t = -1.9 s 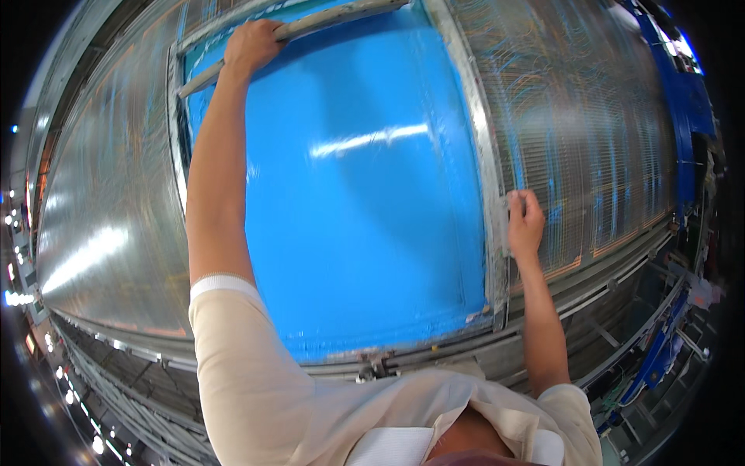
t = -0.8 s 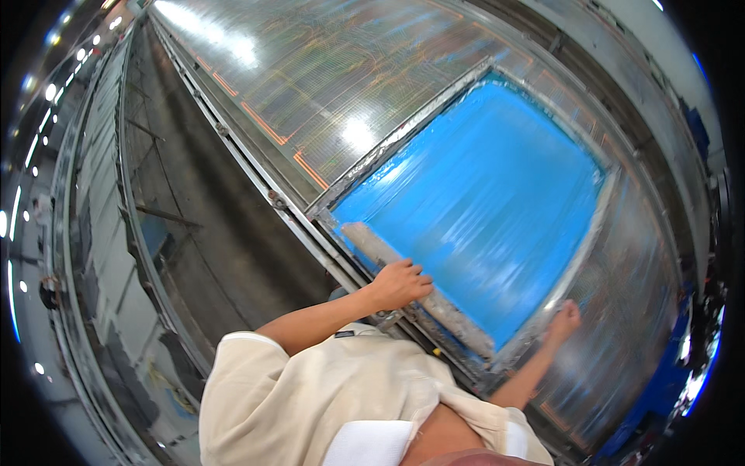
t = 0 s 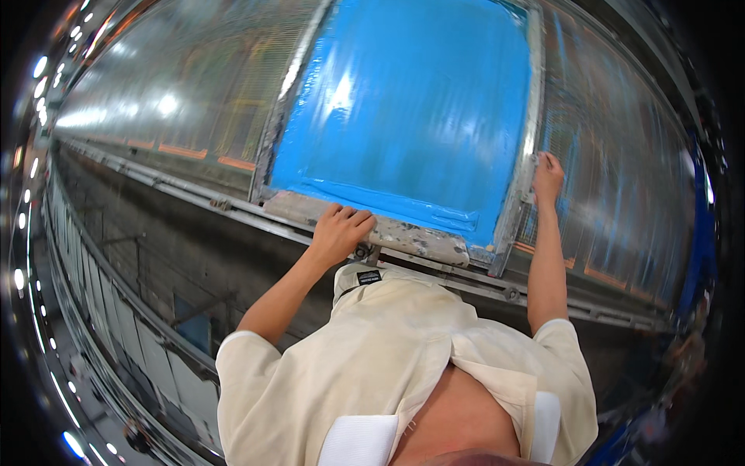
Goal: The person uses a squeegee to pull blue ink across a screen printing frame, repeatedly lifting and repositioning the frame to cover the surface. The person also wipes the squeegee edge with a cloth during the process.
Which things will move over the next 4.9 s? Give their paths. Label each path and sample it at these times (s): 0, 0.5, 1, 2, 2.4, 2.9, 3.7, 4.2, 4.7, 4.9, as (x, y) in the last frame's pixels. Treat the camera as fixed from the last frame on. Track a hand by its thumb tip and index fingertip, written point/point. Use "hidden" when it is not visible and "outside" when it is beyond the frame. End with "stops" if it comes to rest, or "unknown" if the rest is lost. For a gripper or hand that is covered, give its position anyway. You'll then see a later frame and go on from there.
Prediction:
long wooden squeegee: (365, 227) (417, 95) (437, 4) (392, 220) (352, 218) (318, 251) outside (392, 75) (332, 238) (323, 236)
metal screen printing frame with blue mesh: (407, 111) (424, 105) (425, 106) (423, 100) (396, 93) (390, 96) (404, 88) (387, 123) (387, 104) (389, 109)
left hand: (359, 230)/(370, 220) (406, 91)/(419, 89) (434, 10)/(436, 3) (390, 221)/(397, 213) (348, 222)/(354, 215) (315, 253)/(326, 241) outside (386, 71)/(395, 70) (330, 239)/(338, 230) (316, 239)/(326, 230)
right hand: (541, 154)/(539, 154) (538, 174)/(535, 176) (540, 178)/(536, 180) (561, 163)/(562, 163) (535, 166)/(535, 164) (531, 180)/(530, 180) (530, 192)/(525, 201) (527, 188)/(523, 196) (537, 174)/(537, 175) (554, 169)/(549, 169)

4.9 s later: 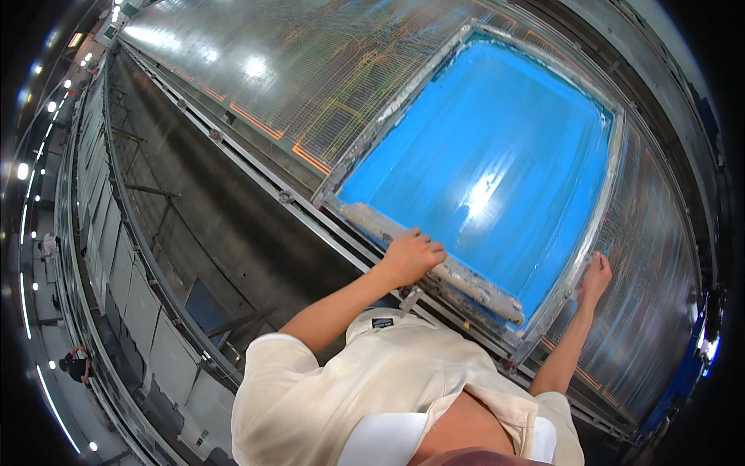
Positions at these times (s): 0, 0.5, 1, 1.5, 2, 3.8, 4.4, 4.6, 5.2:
long wooden squeegee: (433, 262) (329, 185) (361, 138) (463, 33) (416, 86) (337, 48) (375, 15) (320, 67) (256, 114)
metal screen printing frame with blue mesh: (489, 175) (409, 104) (412, 109) (422, 103) (406, 117) (345, 62) (343, 68) (334, 75) (342, 65)
left hand: (427, 263)/(436, 258) (319, 185)/(335, 178) (350, 139)/(366, 132) (456, 32)/(464, 31) (408, 82)/(418, 83) (326, 48)/(337, 43) (367, 16)/(376, 15) (310, 65)/(323, 63) (250, 117)/(258, 112)
right hand: (591, 258)/(587, 257) (510, 181)/(509, 183) (502, 194)/(501, 197) (499, 195)/(496, 203) (505, 190)/(503, 198) (410, 121)/(414, 128) (408, 123)/(410, 130) (414, 118)/(417, 126) (435, 98)/(438, 102)

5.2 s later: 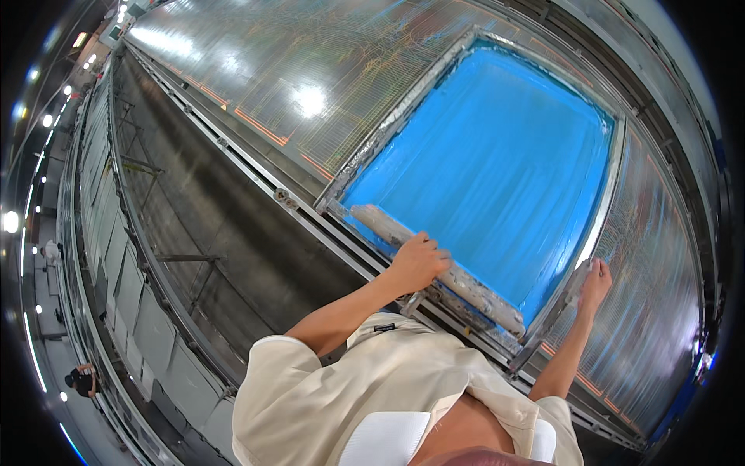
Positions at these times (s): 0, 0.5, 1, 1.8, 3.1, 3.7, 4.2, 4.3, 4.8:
long wooden squeegee: (438, 268) (328, 193) (386, 132) (434, 80) (287, 170) (400, 49) (421, 32) (401, 51) (294, 159)
metal screen printing frame with blue mesh: (489, 175) (408, 117) (417, 114) (408, 124) (378, 92) (384, 80) (377, 96) (372, 97) (381, 105)
left hand: (428, 269)/(440, 265) (319, 193)/(336, 186) (374, 129)/(388, 125) (426, 78)/(434, 79) (272, 163)/(287, 159) (389, 47)/(400, 45) (411, 31)/(416, 32) (393, 47)/(400, 51) (293, 159)/(304, 156)
right hand: (590, 263)/(588, 262) (508, 192)/(506, 192) (499, 202)/(498, 206) (500, 204)/(498, 209) (462, 152)/(463, 156) (460, 164)/(461, 170) (463, 170)/(463, 176) (465, 169)/(465, 175) (485, 169)/(491, 174)

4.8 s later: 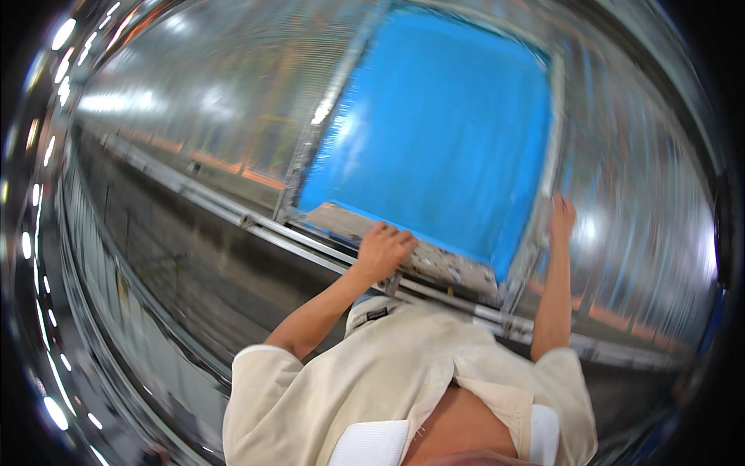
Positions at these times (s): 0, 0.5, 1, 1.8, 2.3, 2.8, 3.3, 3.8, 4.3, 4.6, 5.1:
long wooden squeegee: (403, 249) (397, 233) (391, 241) (463, 30) (404, 223) (399, 244) (281, 204) (304, 144) (374, 1) (368, 19) (283, 205)
metal screen printing frame with blue mesh: (436, 140) (430, 128) (433, 123) (441, 126) (431, 141) (445, 135) (347, 99) (347, 94) (357, 87) (351, 94) (347, 111)
left hand: (401, 250)/(414, 244) (387, 233)/(402, 227) (383, 238)/(398, 229) (456, 34)/(459, 30) (396, 216)/(410, 210) (399, 244)/(405, 236) (279, 208)/(286, 197) (296, 146)/(306, 137) (370, 7)/(375, 3) (361, 24)/(368, 21) (277, 200)/(286, 194)
right hand: (559, 198)/(560, 197) (542, 188)/(540, 185) (542, 197)/(541, 198) (541, 211)/(538, 214) (543, 200)/(542, 202) (565, 200)/(565, 198) (469, 143)/(468, 144) (461, 153)/(464, 157) (464, 154)/(466, 164) (463, 157)/(465, 165) (468, 147)/(468, 154)

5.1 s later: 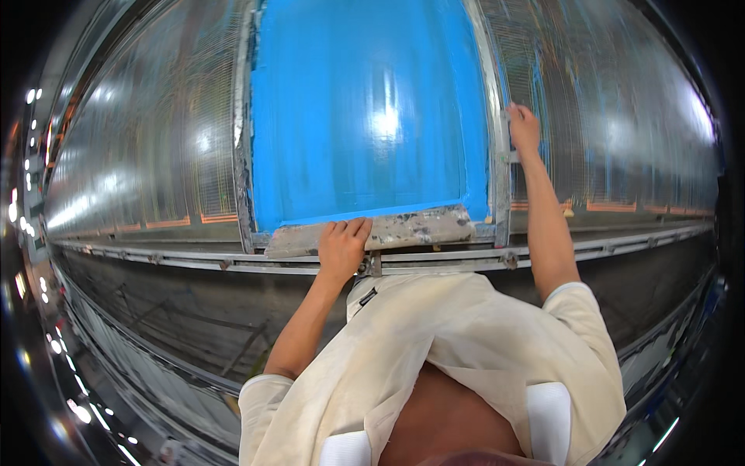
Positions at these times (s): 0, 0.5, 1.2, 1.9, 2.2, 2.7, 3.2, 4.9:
long wooden squeegee: (370, 233) (340, 231) (245, 236) (250, 7) (246, 25) (247, 228) (247, 226) (230, 212)
metal screen printing frame with blue mesh: (370, 105) (335, 92) (266, 106) (268, 95) (275, 102) (265, 105) (259, 99) (249, 107)
left hand: (361, 231)/(368, 220) (332, 237)/(338, 220) (237, 248)/(240, 227) (247, 13)/(251, 5) (242, 34)/(246, 27) (233, 236)/(241, 219) (230, 236)/(236, 220) (251, 203)/(251, 197)
right hand: (511, 106)/(508, 110) (498, 96)/(497, 95) (374, 103)/(381, 102) (382, 119)/(386, 119) (373, 115)/(380, 117) (370, 102)/(376, 102) (363, 96)/(368, 95) unknown

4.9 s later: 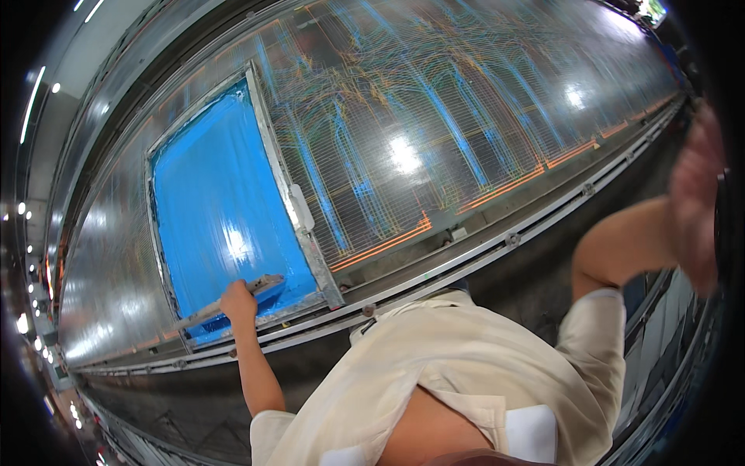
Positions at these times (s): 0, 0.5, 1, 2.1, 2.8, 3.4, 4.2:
long wooden squeegee: (228, 303) (238, 312) (242, 300) stops
left hand: (244, 291)/(243, 286) (243, 290)/(238, 288) (252, 292)/(252, 292) (258, 298)/(254, 290) stops

